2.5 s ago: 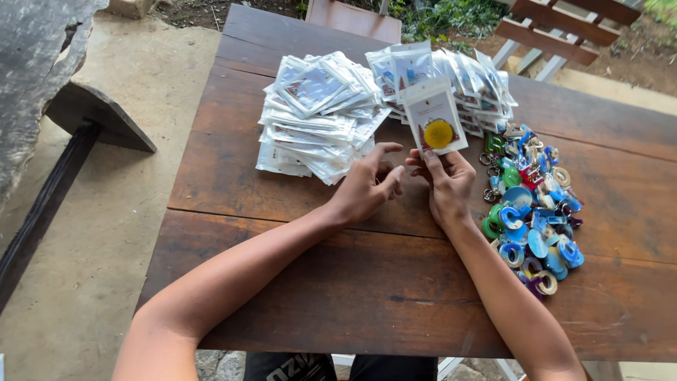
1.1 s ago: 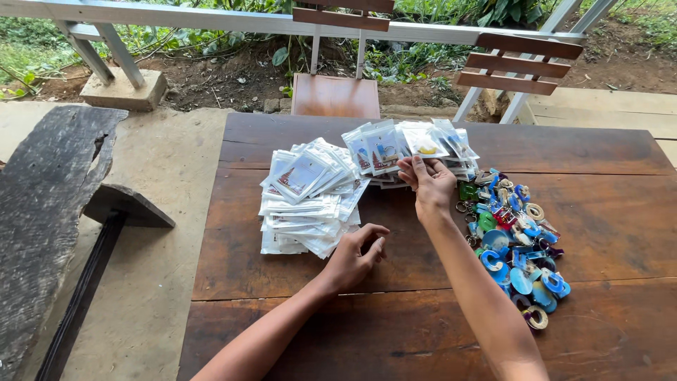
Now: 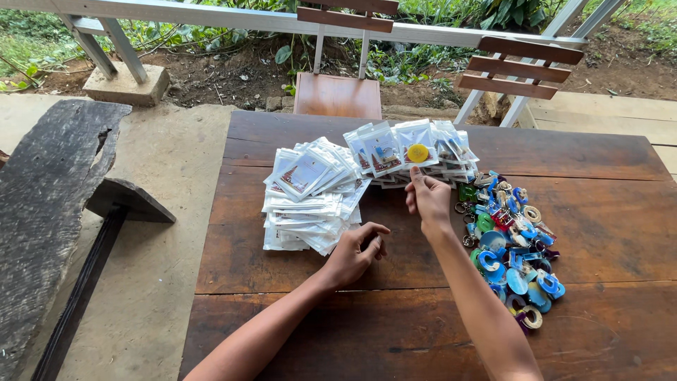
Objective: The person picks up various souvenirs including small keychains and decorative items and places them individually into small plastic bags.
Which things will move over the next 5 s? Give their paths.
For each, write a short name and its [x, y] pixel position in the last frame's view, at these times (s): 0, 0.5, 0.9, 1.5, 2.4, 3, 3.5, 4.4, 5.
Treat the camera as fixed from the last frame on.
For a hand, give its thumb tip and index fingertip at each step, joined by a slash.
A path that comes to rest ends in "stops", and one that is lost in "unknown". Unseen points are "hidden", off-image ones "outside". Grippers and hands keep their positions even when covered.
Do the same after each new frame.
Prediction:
small white printed plastic bag: [303, 174] [303, 174] [297, 174] [307, 182] [379, 199] [375, 217] [381, 218] [385, 232] [383, 232]
left hand: [378, 239]/[391, 235] [392, 257]/[388, 254] [383, 252]/[383, 252] [384, 251]/[394, 248] [377, 244]/[386, 205] [370, 216]/[380, 206] [374, 212]/[390, 206] [385, 225]/[399, 216] [385, 216]/[379, 210]
right hand: [415, 167]/[407, 190] [308, 200]/[311, 191] [291, 199]/[295, 184] [320, 192]/[309, 190] [386, 222]/[383, 220] [381, 248]/[376, 250] [373, 258]/[360, 251] [387, 236]/[399, 210] [389, 234]/[404, 209]

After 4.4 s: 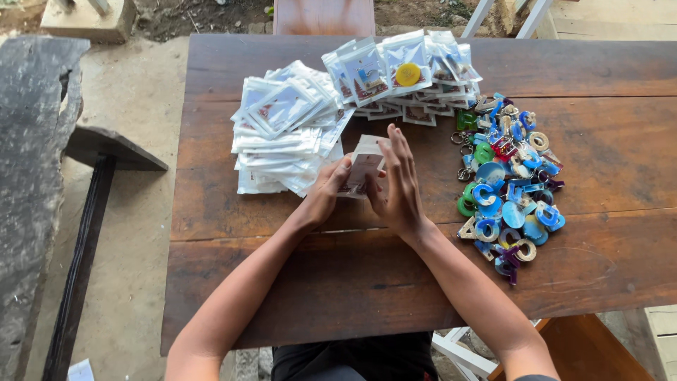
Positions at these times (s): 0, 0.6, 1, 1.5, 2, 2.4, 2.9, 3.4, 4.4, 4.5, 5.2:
small white printed plastic bag: [364, 166] [363, 167] [364, 172] [360, 177] [360, 179] [367, 175] [367, 179] [367, 181] [366, 187] stops
left hand: [361, 159]/[380, 148] [361, 148]/[361, 143] [369, 159]/[392, 151] [370, 164]/[389, 157] [366, 156]/[385, 168] [364, 158]/[388, 168] [366, 160]/[378, 175] [370, 164]/[383, 167] [371, 166]/[379, 178] [371, 165]/[379, 178] [371, 166]/[386, 173]
right hand: [368, 171]/[378, 141] [370, 169]/[385, 139] [371, 170]/[383, 139] [366, 179]/[375, 146] [372, 177]/[382, 146] [380, 171]/[387, 143] [378, 173]/[383, 149] [378, 174]/[385, 174] [386, 168]/[377, 172] stops

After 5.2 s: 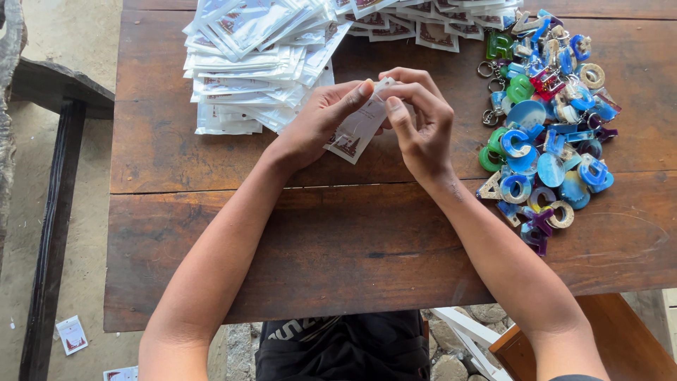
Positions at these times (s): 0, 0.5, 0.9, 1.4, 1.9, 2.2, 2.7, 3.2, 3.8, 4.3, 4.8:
small white printed plastic bag: [362, 121] [361, 120] [359, 114] [354, 115] [356, 115] [354, 112] stops
green letter D keychain: [498, 140] [498, 140] [497, 138] [496, 137] [436, 93] [400, 89] [400, 101] [400, 113] [400, 97] [409, 82] [416, 68]
left hand: [370, 87]/[390, 104] [366, 87]/[394, 90] [362, 79]/[383, 73] [360, 81]/[384, 93] [359, 75]/[383, 77] [364, 72]/[385, 74] [365, 71]/[386, 76] [362, 69]/[389, 76] [350, 64]/[381, 82] [358, 71]/[389, 80] [353, 71]/[385, 90]
right hand: [390, 98]/[377, 96] [410, 89]/[399, 82] [432, 118]/[435, 110] [487, 148]/[488, 124] [428, 101]/[426, 77] [393, 91]/[385, 67] [402, 106]/[392, 86] [403, 109]/[394, 101] [400, 91]/[403, 83] [413, 76]/[421, 75] [420, 73]/[439, 64]

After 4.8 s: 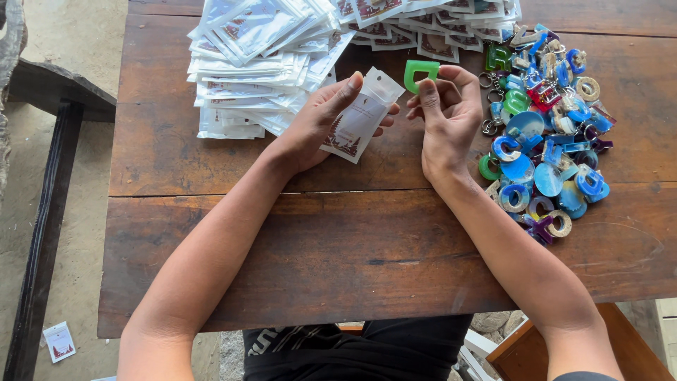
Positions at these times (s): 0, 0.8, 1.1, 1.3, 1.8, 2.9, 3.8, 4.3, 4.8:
green letter D keychain: [420, 76] [410, 78] [405, 80] [407, 80] [404, 83] [384, 94] [381, 94] stops
left hand: [359, 78]/[389, 97] [363, 82]/[391, 101] [365, 82]/[393, 101] [368, 88]/[393, 99] [368, 89]/[390, 101] [366, 84]/[393, 99] [363, 83]/[391, 95] [362, 82]/[388, 94] [358, 76]/[392, 100]
right hand: [423, 81]/[441, 73] [422, 82]/[424, 72] [418, 84]/[419, 76] [417, 84]/[422, 69] [414, 89]/[421, 78] [403, 92]/[396, 84] [396, 91]/[394, 85] [397, 93]/[391, 81] [397, 96]/[390, 75]

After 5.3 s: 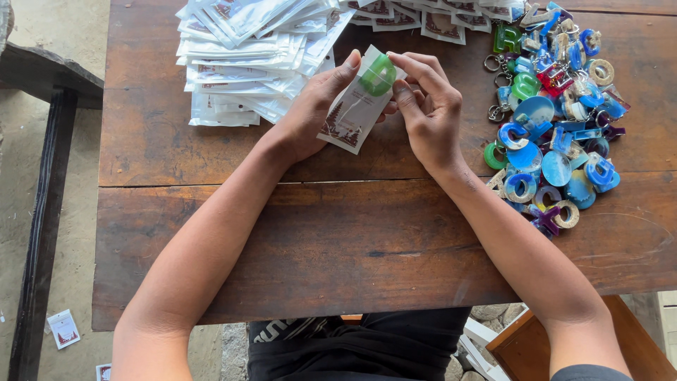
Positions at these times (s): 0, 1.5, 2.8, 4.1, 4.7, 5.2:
small white printed plastic bag: [359, 101] [363, 111] [363, 114] [362, 116] [367, 109] [377, 89]
green letter D keychain: [377, 75] [369, 105] [364, 115] [362, 118] [368, 112] [381, 90]
left hand: [357, 57]/[392, 89] [366, 69]/[399, 106] [369, 72]/[399, 115] [369, 72]/[398, 120] [366, 87]/[397, 111] [373, 86]/[383, 86]
right hand: [396, 81]/[388, 58] [409, 82]/[386, 96] [415, 93]/[374, 94] [409, 100]/[367, 101] [397, 87]/[375, 91] [417, 71]/[396, 67]

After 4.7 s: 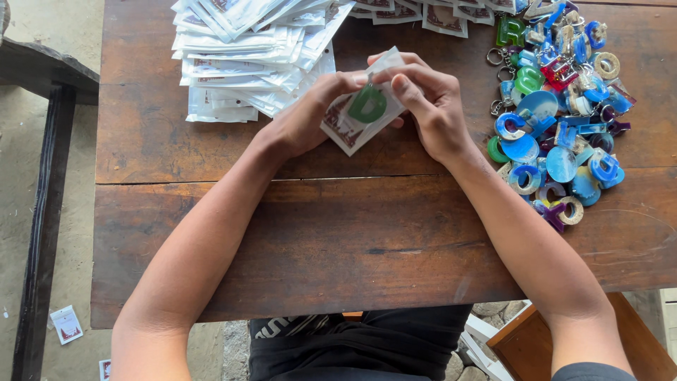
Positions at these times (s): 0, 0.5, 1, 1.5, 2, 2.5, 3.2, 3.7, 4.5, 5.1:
small white printed plastic bag: [366, 102] [376, 81] [377, 86] [380, 87] [383, 88] [390, 81] [387, 76] [386, 79] [381, 73] [380, 75]
green letter D keychain: [367, 105] [380, 83] [381, 86] [386, 89] [387, 90] [394, 85] [394, 78] [389, 82] [378, 78] [369, 80]
left hand: [364, 79]/[396, 104] [371, 79]/[383, 79] [373, 82]/[382, 92] [376, 82]/[387, 84] [371, 77]/[387, 80] [379, 94]/[388, 69] [375, 85]/[382, 65] [370, 81]/[379, 67] [370, 79]/[384, 64] [375, 87]/[385, 63]
right hand: [396, 79]/[374, 83] [417, 63]/[395, 59] [417, 71]/[390, 66] [417, 70]/[399, 72] [425, 60]/[403, 73] [422, 60]/[413, 69] [436, 53]/[426, 80] [431, 54]/[408, 97] [428, 57]/[399, 77] [418, 61]/[389, 75]

